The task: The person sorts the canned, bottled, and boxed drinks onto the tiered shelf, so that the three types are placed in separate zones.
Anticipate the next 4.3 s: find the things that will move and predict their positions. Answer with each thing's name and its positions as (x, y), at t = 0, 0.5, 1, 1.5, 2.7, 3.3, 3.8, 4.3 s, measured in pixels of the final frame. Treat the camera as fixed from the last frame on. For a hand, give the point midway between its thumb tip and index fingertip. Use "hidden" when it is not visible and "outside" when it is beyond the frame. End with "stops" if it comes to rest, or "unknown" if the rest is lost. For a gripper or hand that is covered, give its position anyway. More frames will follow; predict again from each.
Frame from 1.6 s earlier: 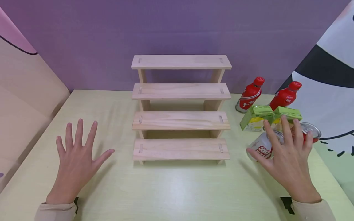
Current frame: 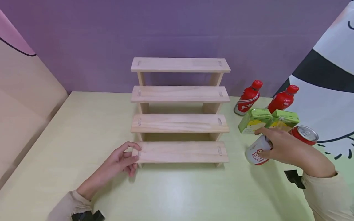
white soda can with red lettering: (262, 149) (261, 150) (261, 150) (260, 150) (254, 127) (260, 112) (252, 102) (241, 86)
right hand: (259, 144) (262, 145) (262, 145) (256, 144) (257, 126) (267, 109) (255, 98) (243, 81)

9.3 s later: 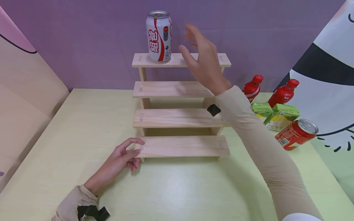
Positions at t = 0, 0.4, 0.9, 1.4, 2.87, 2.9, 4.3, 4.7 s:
right hand: (189, 39) (199, 52) (211, 63) (229, 75) (276, 115) (277, 116) (313, 123) (309, 126)

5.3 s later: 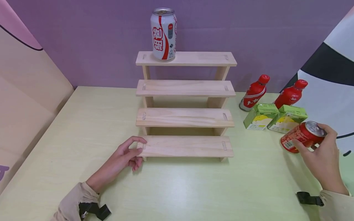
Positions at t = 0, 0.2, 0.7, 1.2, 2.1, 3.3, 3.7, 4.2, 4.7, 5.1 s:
red soda can: (303, 137) (302, 137) (303, 137) (301, 137) (300, 131) (277, 112) (266, 102) (260, 87) (248, 67) (235, 54)
right hand: (308, 131) (308, 130) (308, 131) (307, 132) (306, 126) (281, 109) (271, 99) (265, 83) (255, 60) (243, 45)

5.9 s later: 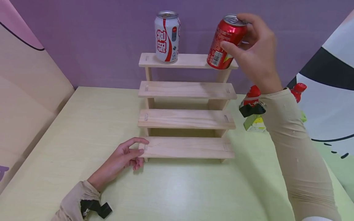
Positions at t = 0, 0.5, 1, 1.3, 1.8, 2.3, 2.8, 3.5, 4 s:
red soda can: (227, 42) (220, 40) (215, 38) stops
right hand: (234, 33) (226, 29) (222, 30) (224, 29) (232, 49) (245, 61) (252, 75) (255, 95) (258, 103)

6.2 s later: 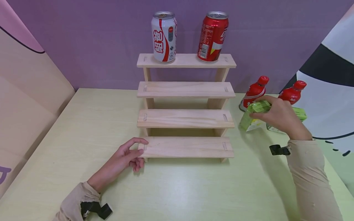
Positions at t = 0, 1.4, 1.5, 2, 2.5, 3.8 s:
green and yellow drink carton: (255, 117) (246, 109) (246, 109) (249, 104) (250, 102) (228, 90)
right hand: (255, 109) (248, 102) (248, 102) (252, 99) (253, 97) (232, 86)

